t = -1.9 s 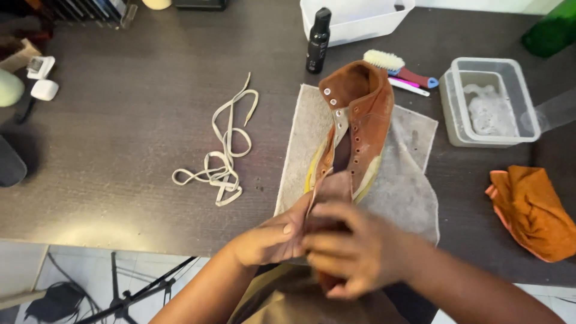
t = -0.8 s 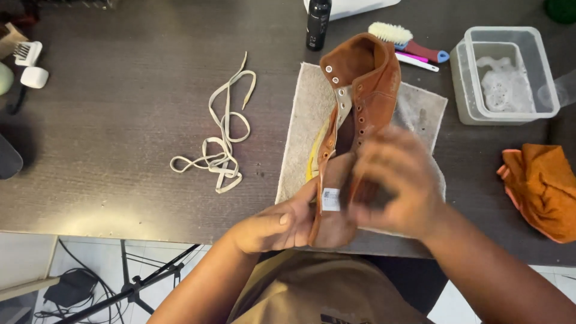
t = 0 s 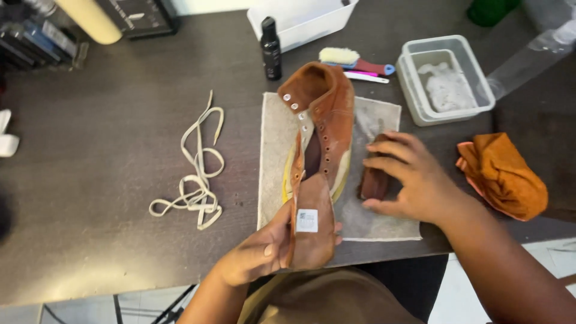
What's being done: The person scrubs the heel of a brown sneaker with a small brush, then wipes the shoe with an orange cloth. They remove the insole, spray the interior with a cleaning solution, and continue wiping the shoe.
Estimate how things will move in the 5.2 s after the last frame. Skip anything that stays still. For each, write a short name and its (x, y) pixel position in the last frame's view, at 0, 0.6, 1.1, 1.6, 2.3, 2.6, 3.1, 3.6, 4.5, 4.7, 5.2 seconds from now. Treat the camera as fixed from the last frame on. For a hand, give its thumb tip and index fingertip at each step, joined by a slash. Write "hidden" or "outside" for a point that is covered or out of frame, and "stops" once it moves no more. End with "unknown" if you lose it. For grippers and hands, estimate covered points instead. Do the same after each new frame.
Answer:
brown leather sneaker: (317, 157) (333, 152) (320, 155) (315, 148) (315, 147) (313, 152) (311, 158) (313, 157) (312, 156) (312, 151) (309, 156)
orange cloth: (502, 175) (492, 159) (423, 177) (301, 217) (299, 193) (307, 240) (350, 179) (305, 275) (329, 231) (295, 196) (297, 279)
left hand: (271, 252)/(312, 192) (298, 240)/(325, 194) (288, 229)/(318, 198) (278, 232)/(308, 197) (261, 221)/(310, 202) (254, 223)/(310, 206) (260, 220)/(313, 198) (255, 221)/(313, 199) (255, 217)/(308, 197) (253, 217)/(308, 196) (245, 217)/(312, 196)
right hand: (366, 205)/(369, 161) (478, 179)/(502, 150) (414, 209)/(436, 147) (321, 239)/(297, 208) (320, 222)/(297, 184) (316, 270)/(295, 246) (354, 204)/(350, 172) (320, 296)/(297, 275) (339, 246)/(326, 223) (321, 208)/(304, 185) (311, 303)/(282, 288)

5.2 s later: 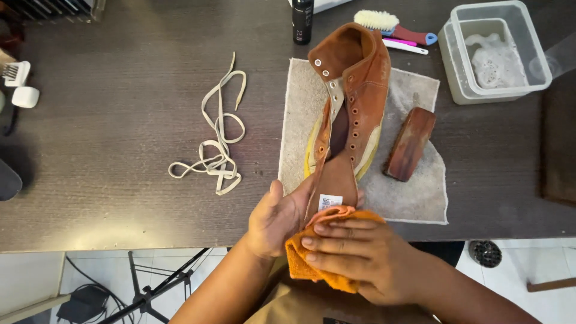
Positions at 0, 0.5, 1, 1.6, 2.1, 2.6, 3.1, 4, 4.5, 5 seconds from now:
orange cloth: (326, 249) (331, 180) (359, 203) (299, 280) (327, 176) (317, 247) (336, 186) (358, 118) (396, 146) (313, 227)
left hand: (275, 182)/(343, 168) (274, 180)/(338, 176) (277, 180)/(333, 168) (273, 177)/(341, 166) (277, 182)/(342, 164) (273, 183)/(333, 167) (277, 185)/(336, 174) (286, 190)/(344, 167) (283, 185)/(340, 167) (273, 185)/(334, 185)
right hand: (337, 275)/(308, 258) (331, 212)/(311, 188) (375, 215)/(366, 188) (323, 276)/(294, 256) (327, 207)/(335, 149) (325, 277)/(306, 249) (336, 217)/(326, 187) (359, 148)/(349, 111) (390, 155)/(406, 113) (329, 260)/(307, 233)

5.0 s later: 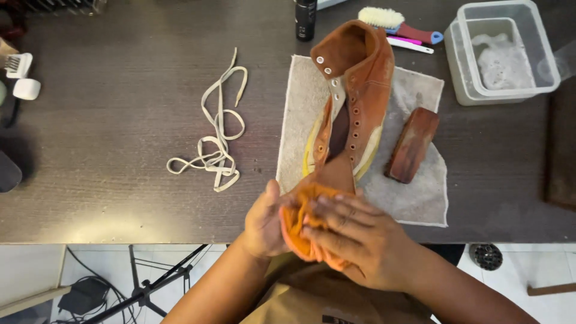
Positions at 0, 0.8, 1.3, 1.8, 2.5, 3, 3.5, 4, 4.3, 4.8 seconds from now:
orange cloth: (311, 225) (315, 195) (330, 179) (312, 245) (316, 237) (330, 194) (341, 170) (339, 178) (314, 227) (312, 226)
left hand: (272, 182)/(333, 184) (269, 179)/(328, 193) (274, 177)/(337, 170) (269, 174)/(327, 171) (268, 174)/(329, 172) (269, 174)/(333, 168) (272, 176)/(334, 169) (274, 177)/(335, 173) stops
right hand: (326, 259)/(305, 232) (329, 222)/(310, 193) (341, 187)/(328, 171) (327, 261)/(298, 252) (327, 248)/(300, 244) (343, 192)/(324, 182) (352, 166)/(341, 160) (348, 174)/(333, 173) (300, 245)/(298, 235) (316, 228)/(312, 224)

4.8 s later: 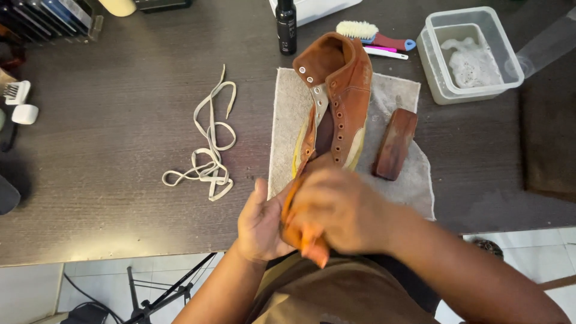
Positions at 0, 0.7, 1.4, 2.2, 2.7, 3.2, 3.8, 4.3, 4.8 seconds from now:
orange cloth: (302, 225) (299, 232) (327, 172) (306, 238) (303, 236) (304, 236) (302, 244) (299, 242) (302, 236)
right hand: (306, 226)/(303, 223) (302, 243)/(294, 232) (340, 172)/(324, 170) (287, 258)/(295, 254) (290, 251)/(286, 245) (290, 260)/(298, 249) (292, 259)/(294, 257) (287, 254)/(299, 252) (290, 241)/(299, 241)

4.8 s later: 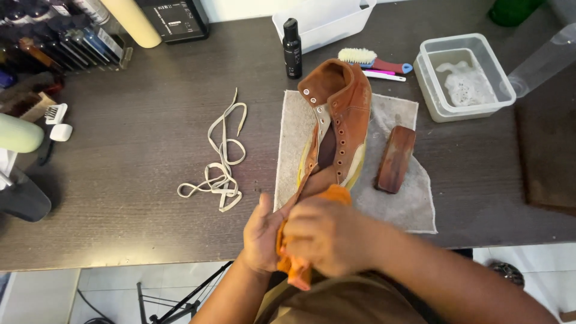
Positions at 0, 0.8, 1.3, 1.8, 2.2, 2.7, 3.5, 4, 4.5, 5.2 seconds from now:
orange cloth: (304, 241) (307, 220) (303, 220) (301, 231) (301, 194) (295, 208) (320, 170) (341, 225) (451, 200) (475, 165)
left hand: (266, 192)/(318, 186) (265, 197)/(316, 189) (264, 196)/(318, 186) (264, 196)/(316, 186) (269, 207)/(306, 187) (277, 205)/(309, 204) (266, 202)/(323, 186) (261, 208)/(313, 190) (290, 212)/(319, 158) (311, 98)/(324, 94)
right hand: (293, 245)/(302, 246) (315, 208)/(304, 208) (308, 213)/(298, 212) (297, 228)/(297, 230) (315, 198)/(325, 147) (293, 229)/(298, 214) (319, 176)/(326, 166) (345, 249)/(346, 226) (459, 195)/(461, 200) (490, 166)/(492, 160)

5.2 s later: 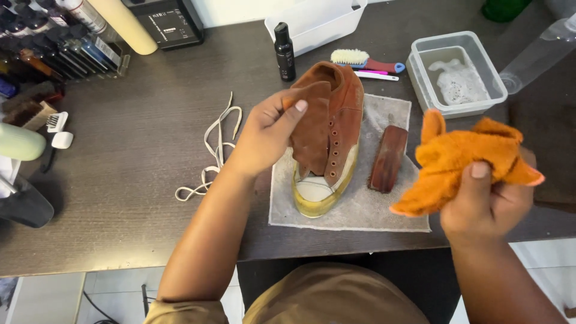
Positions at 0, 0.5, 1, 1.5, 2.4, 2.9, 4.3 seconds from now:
brown leather sneaker: (326, 140) (321, 135) (318, 126) (315, 182) (310, 119) (308, 137) (333, 136)
orange cloth: (464, 164) (289, 106) (316, 167) (279, 119) (312, 173) (360, 107) (467, 151)
left hand: (301, 102)/(315, 97) (287, 109)/(299, 116) (284, 101)/(300, 108) (280, 99)/(290, 113) (279, 97)/(291, 113) (268, 104)/(287, 107) (337, 260)/(363, 213)
right hand: (478, 165)/(481, 159) (305, 132)/(290, 95) (322, 190)/(300, 170) (279, 139)/(275, 89) (317, 194)/(306, 181) (365, 128)/(359, 105) (459, 183)/(453, 150)

